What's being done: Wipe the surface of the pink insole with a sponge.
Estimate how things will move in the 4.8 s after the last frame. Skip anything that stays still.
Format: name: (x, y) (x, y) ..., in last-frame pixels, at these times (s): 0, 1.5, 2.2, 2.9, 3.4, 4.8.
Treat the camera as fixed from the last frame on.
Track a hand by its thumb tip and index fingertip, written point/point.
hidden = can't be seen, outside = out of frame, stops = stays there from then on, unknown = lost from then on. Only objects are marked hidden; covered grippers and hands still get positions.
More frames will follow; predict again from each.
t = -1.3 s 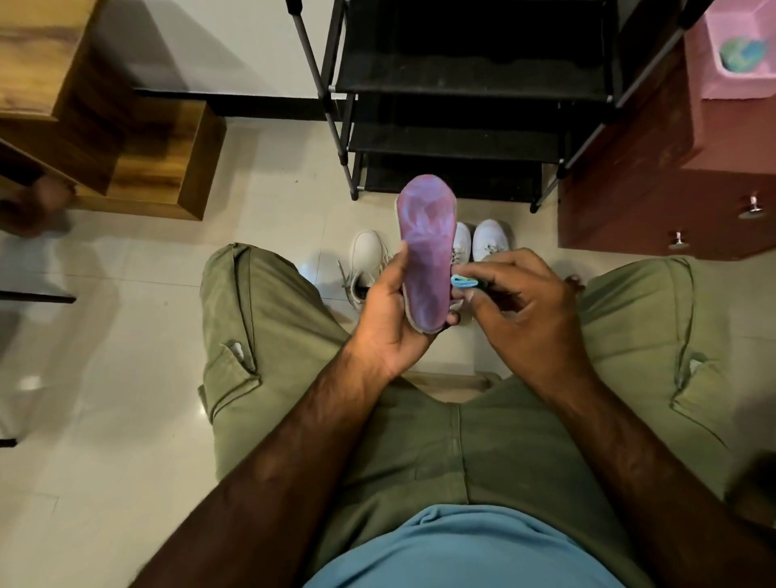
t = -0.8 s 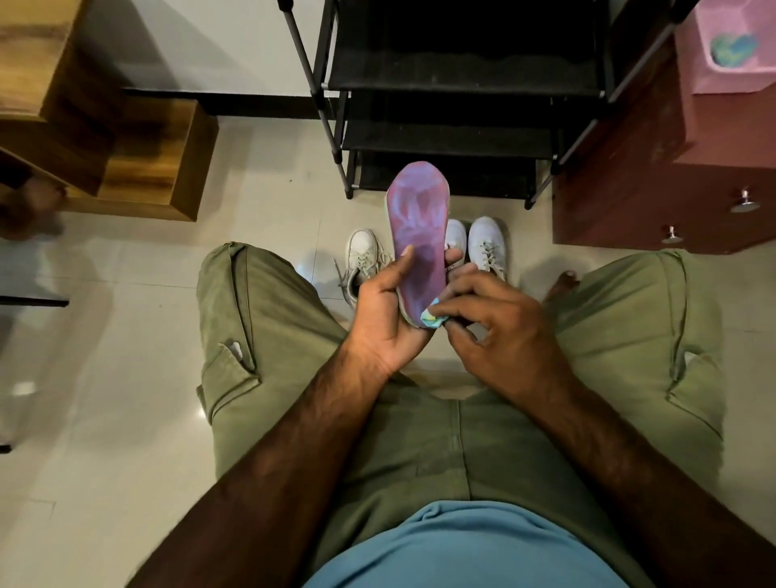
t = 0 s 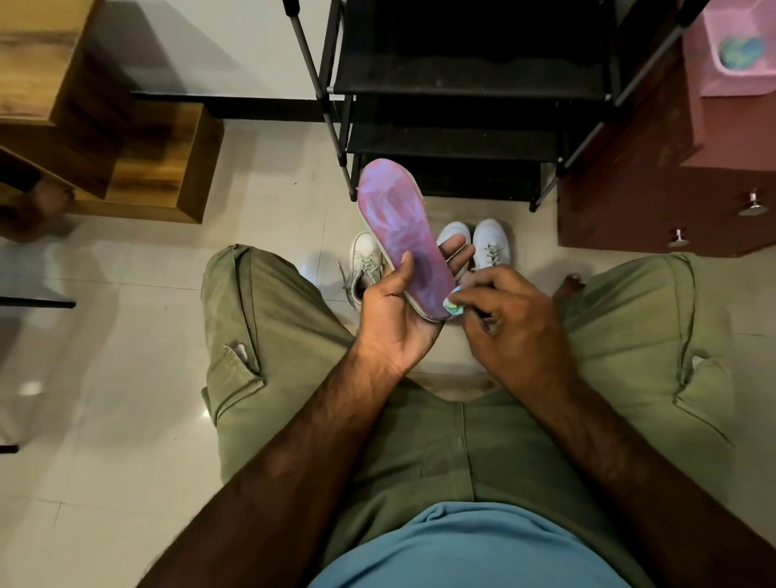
pink insole: (406, 240) (413, 244) (421, 249) (428, 253) (423, 253) (457, 264)
small blue sponge: (453, 304) (444, 293) (421, 302) (448, 293) (440, 328) (481, 258)
left hand: (415, 255)/(456, 252) (423, 259)/(460, 259) (404, 253)/(451, 254) (407, 253)/(458, 252) (399, 254)/(452, 256) (447, 279)/(453, 256)
right hand: (472, 308)/(457, 293) (461, 293)/(443, 279) (437, 299)/(419, 288) (458, 293)/(442, 282) (450, 330)/(431, 317) (482, 268)/(485, 250)

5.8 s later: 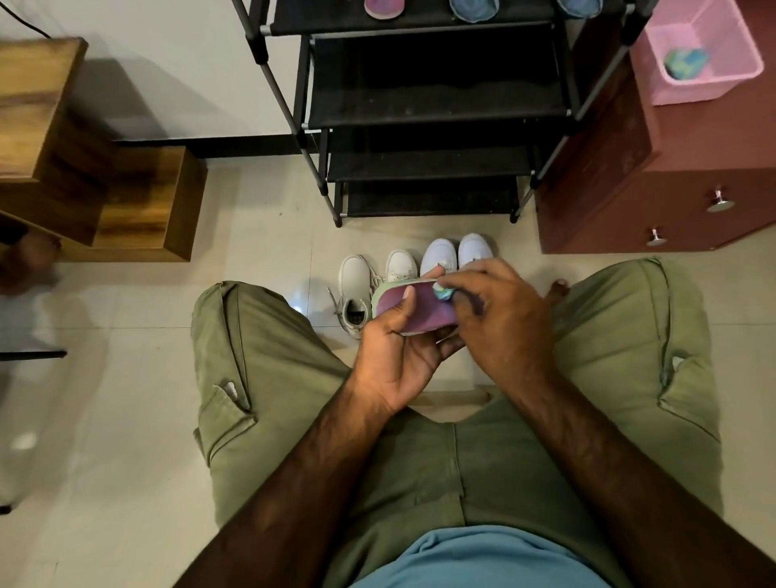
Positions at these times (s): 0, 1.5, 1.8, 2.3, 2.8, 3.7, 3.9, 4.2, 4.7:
pink insole: (436, 307) (429, 294) (422, 288) (425, 295) (416, 294) (408, 335) (418, 340) (418, 340) (426, 347)
small blue sponge: (444, 291) (449, 299) (447, 300) (437, 284) (412, 304) (388, 299) (401, 254) (405, 275) (422, 263)
left hand: (415, 292)/(438, 281) (402, 286)/(426, 275) (396, 283)/(417, 270) (401, 284)/(426, 270) (393, 287)/(416, 274) (375, 271)/(428, 278) (389, 268)/(448, 284) (395, 269)/(450, 288) (408, 273)/(472, 294)
right hand: (460, 288)/(444, 273) (467, 299)/(447, 288) (466, 306)/(445, 292) (451, 279)/(434, 268) (422, 301)/(406, 288) (390, 295)/(380, 286) (404, 252)/(397, 241) (406, 268)/(400, 261) (419, 260)/(419, 251)

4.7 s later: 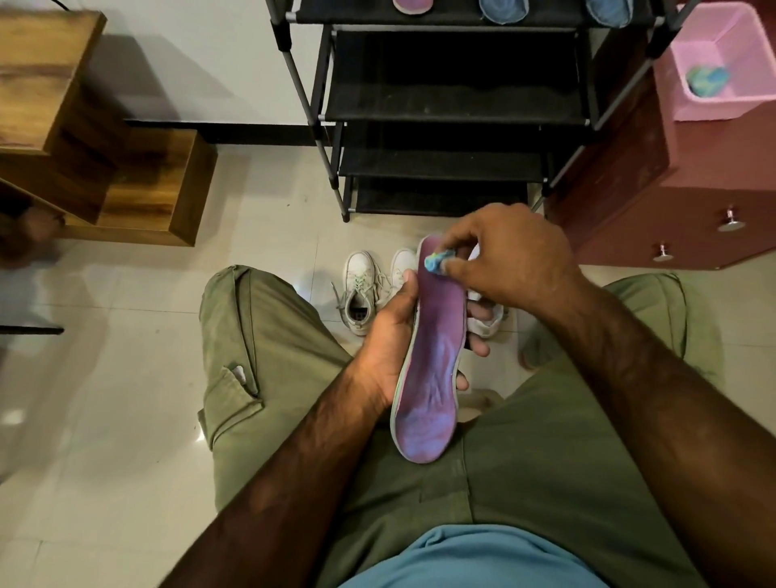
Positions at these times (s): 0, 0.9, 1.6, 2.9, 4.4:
pink insole: (435, 347) (432, 339) (425, 348) (419, 351) (451, 308)
small blue sponge: (438, 262) (441, 294) (412, 334) (405, 348) (468, 291)
left hand: (423, 271)/(485, 296) (424, 277)/(467, 287) (418, 272)/(483, 301) (411, 276)/(466, 312) (442, 297)/(468, 302)
right hand: (435, 258)/(435, 250) (453, 295)/(435, 287) (429, 331)/(406, 326) (417, 354)/(397, 349) (475, 290)/(460, 280)

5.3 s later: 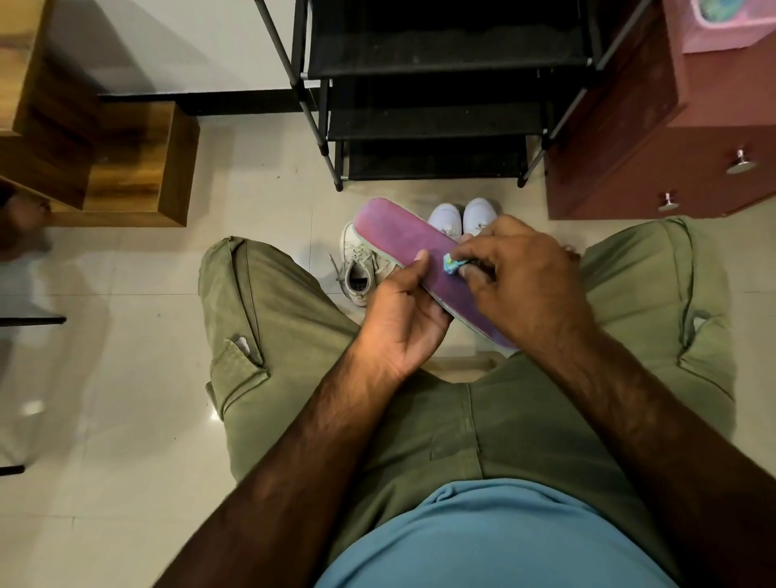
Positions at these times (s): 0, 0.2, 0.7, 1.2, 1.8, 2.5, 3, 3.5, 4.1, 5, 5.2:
pink insole: (443, 272) (438, 264) (435, 265) (435, 263) (425, 254) (434, 269) (429, 257) (427, 247) (426, 249) (418, 249) (419, 246)
small blue sponge: (453, 263) (451, 258) (446, 256) (445, 258) (431, 277) (463, 252) (459, 248) (454, 250) (437, 267) (455, 255) (454, 263)
left hand: (430, 262)/(452, 255) (430, 261)/(452, 254) (430, 260)/(451, 252) (427, 260)/(449, 254) (421, 260)/(443, 253) (410, 251)/(432, 246) (426, 251)/(442, 244) (425, 250)/(437, 243) (424, 251)/(437, 246) (413, 247)/(443, 238) (412, 239)/(442, 233)
right hand: (464, 267)/(449, 252) (459, 257)/(449, 243) (451, 254)/(444, 243) (449, 251)/(444, 240) (430, 268)/(423, 261) (465, 258)/(461, 244) (462, 248)/(459, 232) (448, 244)/(457, 229) (429, 257)/(437, 249) (459, 254)/(460, 242) (458, 264)/(459, 247)

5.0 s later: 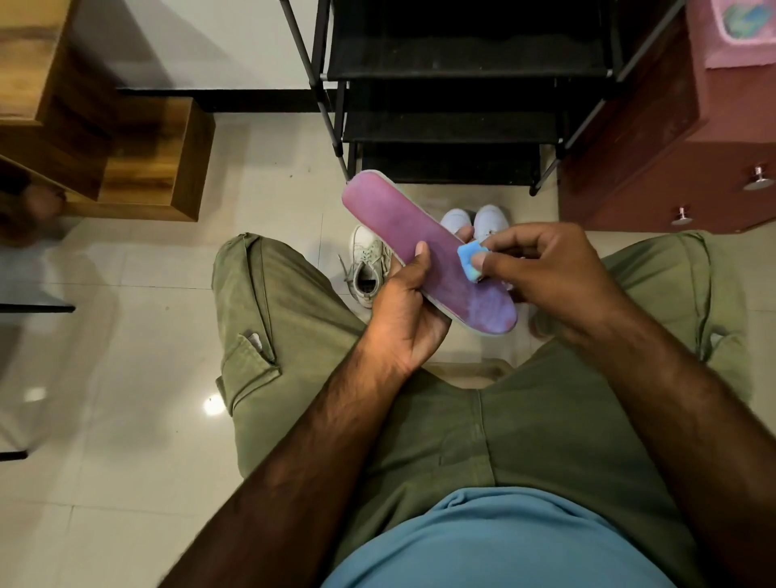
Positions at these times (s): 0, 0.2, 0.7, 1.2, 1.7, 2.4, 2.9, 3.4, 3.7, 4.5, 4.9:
pink insole: (434, 253) (436, 250) (471, 242) (451, 299) (450, 296) (446, 292) (448, 297) (450, 296) (447, 298) (436, 299) (434, 288)
small blue sponge: (472, 261) (471, 269) (531, 227) (492, 199) (461, 269) (471, 266) (477, 264) (489, 260) (473, 258) (425, 295) (411, 335)
left hand: (429, 251)/(459, 243) (429, 243)/(459, 238) (364, 226)/(469, 233) (460, 283)/(497, 268) (458, 265)/(487, 258) (449, 259)/(470, 260) (452, 251)/(489, 255) (449, 250)/(485, 253) (443, 244)/(481, 252) (422, 237)/(471, 259) (435, 246)/(463, 250)
right hand: (475, 260)/(477, 248) (475, 271)/(477, 253) (541, 233)/(529, 217) (501, 203)/(491, 191) (470, 267)/(473, 244) (474, 267)/(474, 258) (484, 244)/(475, 242) (497, 259)/(484, 241) (481, 262)/(473, 243) (422, 300)/(418, 287) (405, 340)/(405, 325)

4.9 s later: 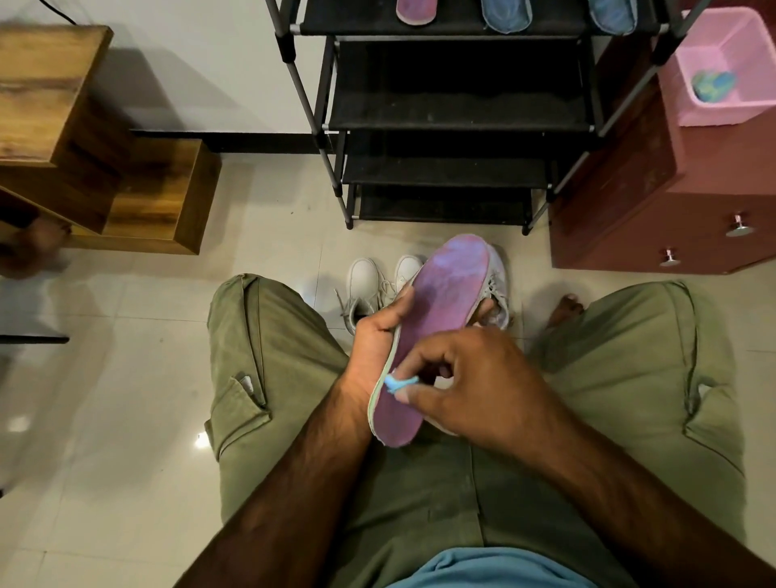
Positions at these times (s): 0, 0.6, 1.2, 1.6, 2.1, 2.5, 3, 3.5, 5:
pink insole: (426, 332) (437, 343) (436, 344) (438, 353) (447, 357) (448, 358) (446, 358) (440, 340) (425, 370)
small blue sponge: (400, 383) (476, 309) (484, 305) (450, 294) (457, 292) (458, 285) (467, 317) (476, 311) (464, 324)
left hand: (426, 292)/(454, 295) (434, 301)/(466, 301) (434, 300)/(467, 305) (443, 302)/(471, 295) (445, 306)/(473, 291) (446, 308)/(473, 293) (442, 308)/(466, 286) (442, 309)/(469, 301) (435, 329)/(477, 329)
right hand: (394, 388)/(394, 372) (467, 314)/(470, 301) (495, 308)/(476, 300) (459, 296)/(443, 282) (455, 293)/(453, 282) (455, 286)/(459, 277) (462, 314)/(473, 305) (471, 305)/(483, 308) (479, 331)/(463, 327)

